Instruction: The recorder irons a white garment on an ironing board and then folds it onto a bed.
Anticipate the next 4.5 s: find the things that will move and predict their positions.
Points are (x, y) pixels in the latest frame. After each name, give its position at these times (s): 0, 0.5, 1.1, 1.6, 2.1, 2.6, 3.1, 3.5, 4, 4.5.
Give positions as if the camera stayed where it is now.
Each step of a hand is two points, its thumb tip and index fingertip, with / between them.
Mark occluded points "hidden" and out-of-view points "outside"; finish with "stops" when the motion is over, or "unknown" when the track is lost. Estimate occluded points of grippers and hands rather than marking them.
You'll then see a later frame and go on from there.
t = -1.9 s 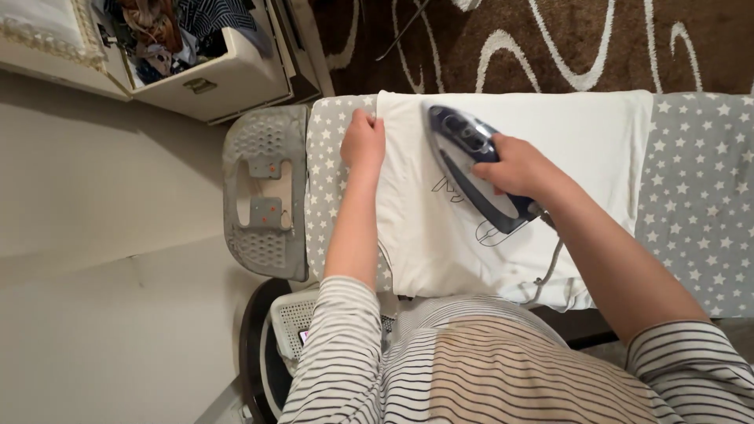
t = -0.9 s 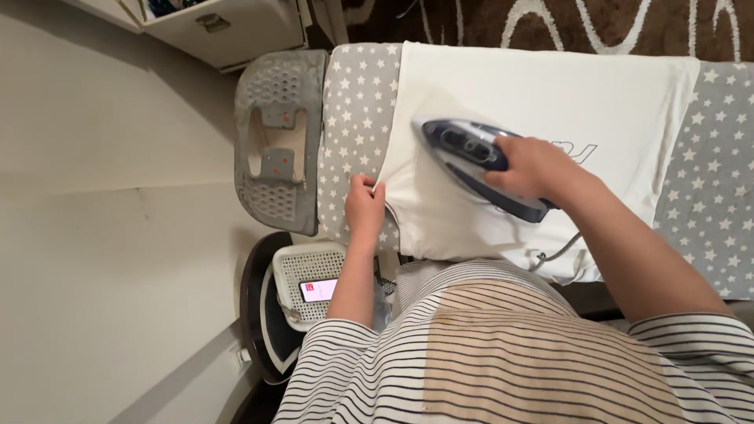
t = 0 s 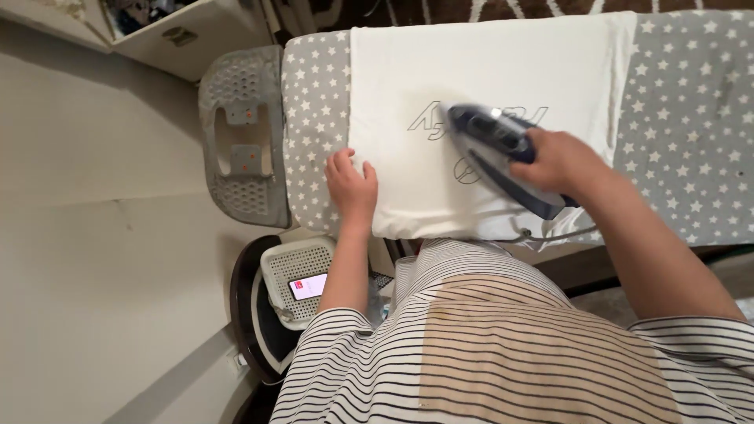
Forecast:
navy and white steam iron: (507, 155) (517, 190) (575, 152) (615, 151) (566, 174) (627, 108) (532, 189) (522, 143) (437, 127) (426, 184)
left hand: (366, 164)/(351, 152) (405, 150)/(396, 129) (463, 148)/(456, 115) (477, 146)/(474, 114) (475, 146)/(471, 116) (474, 147)/(470, 116) (438, 161)/(427, 127) (409, 177)/(391, 147) (375, 178)/(363, 155) (332, 179)/(315, 160)
right hand: (515, 169)/(526, 153) (526, 207)/(536, 189) (575, 160)/(572, 162) (610, 150)/(612, 157) (562, 179)/(563, 176) (635, 97)/(636, 101) (532, 202)/(531, 198) (517, 152)/(521, 156) (429, 121)/(436, 123) (429, 207)/(436, 204)

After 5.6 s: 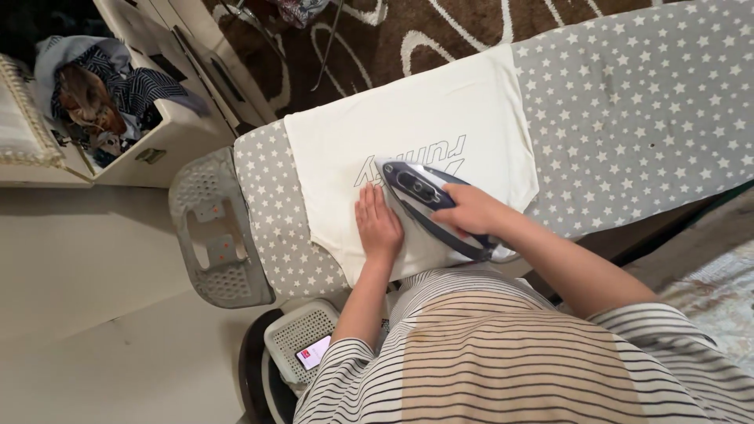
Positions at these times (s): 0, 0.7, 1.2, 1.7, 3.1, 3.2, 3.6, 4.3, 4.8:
navy and white steam iron: (438, 207) (566, 168) (616, 91) (622, 145) (605, 143) stops
white sleeveless shirt with logo: (412, 159) (412, 159) (412, 159) (412, 159) (404, 142) (402, 132) (405, 151) (403, 141) (402, 149)
left hand: (390, 210)/(377, 187) (390, 210)/(379, 187) (388, 211)/(378, 187) (386, 212)/(376, 193) (265, 128)/(268, 120) (265, 119)/(267, 114) (278, 120)/(281, 123) (349, 204)/(331, 207) (354, 236)/(340, 231)
right hand: (435, 217)/(442, 213) (565, 168)/(567, 171) (583, 165)/(603, 132) (578, 184)/(601, 165) (528, 69)/(531, 46) (525, 58)/(527, 35) (514, 59)/(513, 60) (479, 166)/(503, 146) (483, 198)/(508, 169)

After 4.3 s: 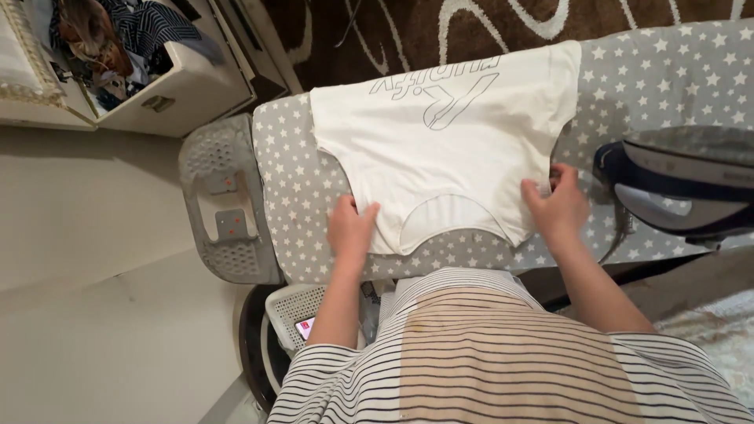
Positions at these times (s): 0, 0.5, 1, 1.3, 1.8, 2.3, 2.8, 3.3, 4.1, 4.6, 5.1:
navy and white steam iron: (681, 186) (681, 186) (681, 186) (681, 186) (716, 181) (675, 178) (512, 187) (546, 218) (541, 247) (527, 191) (474, 197)
white sleeveless shirt with logo: (445, 144) (443, 153) (444, 162) stops
left hand: (377, 207)/(357, 205) (379, 241)/(363, 230) (372, 262)/(343, 232) (431, 233)/(433, 204) (509, 198)/(493, 161) (540, 250)/(549, 215) (427, 199)/(411, 169) (425, 201)/(408, 170) (425, 201)/(408, 171) (425, 199)/(408, 169) (395, 203)/(379, 181)
right hand: (525, 184)/(557, 166) (524, 222)/(558, 192) (529, 248)/(555, 221) (521, 236)/(532, 216) (658, 205)/(679, 199) (670, 183)/(659, 181) (491, 170)/(497, 175) (537, 217)/(545, 221) (547, 257)/(550, 254) (526, 182)/(533, 184) (486, 200)/(487, 198)

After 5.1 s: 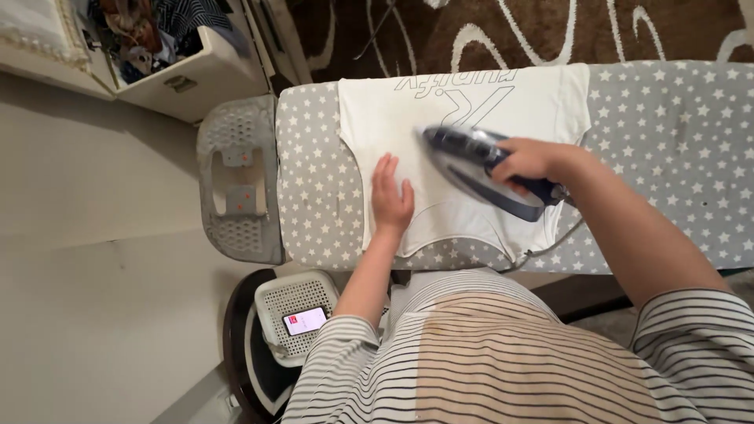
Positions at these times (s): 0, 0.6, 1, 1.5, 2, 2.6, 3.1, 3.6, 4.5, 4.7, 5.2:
navy and white steam iron: (489, 168) (476, 162) (449, 161) (421, 177) (417, 182) (416, 180) (420, 197) (424, 175) (421, 203) (420, 199) (419, 225)
left hand: (407, 181)/(395, 157) (382, 229)/(364, 227) (365, 235)/(355, 235) (365, 241)/(352, 233) (398, 237)/(390, 223) (388, 239)/(384, 218) (385, 249)/(344, 212) (367, 244)/(337, 212) (360, 228)/(348, 224) (359, 229)/(353, 228) (357, 241)/(345, 237)
right hand: (497, 179)/(498, 179) (472, 161)/(484, 161) (447, 162)/(454, 161) (437, 187)/(438, 169) (433, 197)/(434, 176) (432, 192)/(433, 173) (438, 209)/(426, 194) (437, 177)/(447, 159) (430, 210)/(441, 191) (430, 208)/(438, 188) (436, 237)/(424, 218)

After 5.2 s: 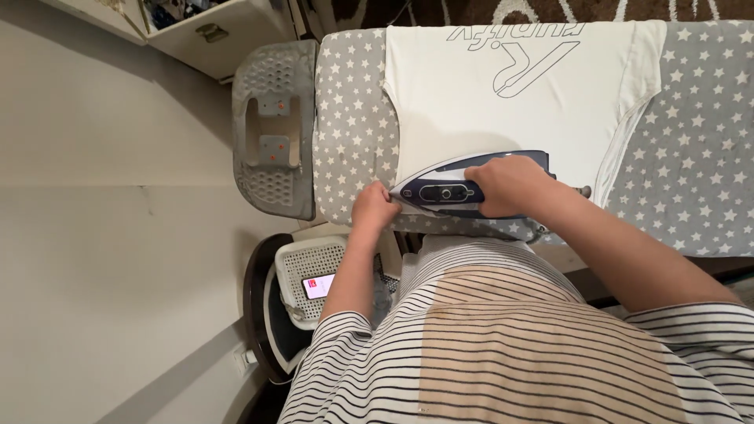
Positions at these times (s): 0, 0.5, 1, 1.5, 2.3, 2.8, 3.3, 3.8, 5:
navy and white steam iron: (474, 188) (471, 105) (458, 130) (610, 108) (622, 144) (666, 166) (653, 198) (614, 144) (546, 172)
left hand: (395, 208)/(384, 203) (396, 210)/(384, 200) (403, 201)/(388, 191) (476, 158)/(459, 122) (474, 158)/(460, 120) (475, 158)/(461, 120) (472, 157)/(460, 120) (452, 156)/(448, 128) (422, 178)/(416, 155)
right hand: (489, 204)/(476, 184) (464, 103)/(480, 101) (446, 141)/(461, 134) (586, 116)/(593, 126) (584, 152)/(603, 146) (627, 187)/(630, 174) (644, 230)/(627, 219) (587, 157)/(592, 157) (525, 185)/(532, 183)

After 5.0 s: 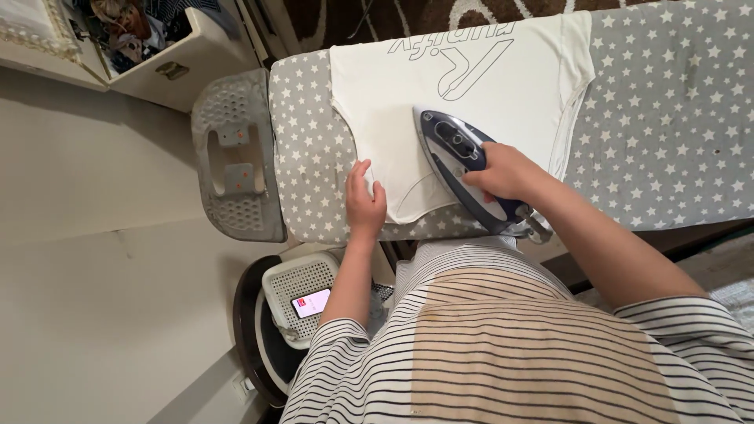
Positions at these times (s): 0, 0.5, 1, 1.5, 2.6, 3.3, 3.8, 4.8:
navy and white steam iron: (469, 167) (449, 199) (529, 149) outside (705, 135) stops
white sleeveless shirt with logo: (459, 115) (459, 115) (459, 115) (459, 115) (459, 115) (455, 115) (485, 45) (451, 112)
left hand: (375, 184)/(366, 163) (359, 190)/(347, 170) (392, 177)/(385, 156) (467, 168)/(469, 145) (402, 153)/(395, 132) (335, 68)/(341, 70) (193, 69)/(185, 57) (248, 124)/(229, 93)
right hand: (468, 179)/(476, 176) (465, 216)/(457, 204) (517, 152)/(528, 155) (686, 142)/(721, 122) (585, 181)/(594, 188) (563, 34)/(555, 46) outside (677, 62)/(706, 33)

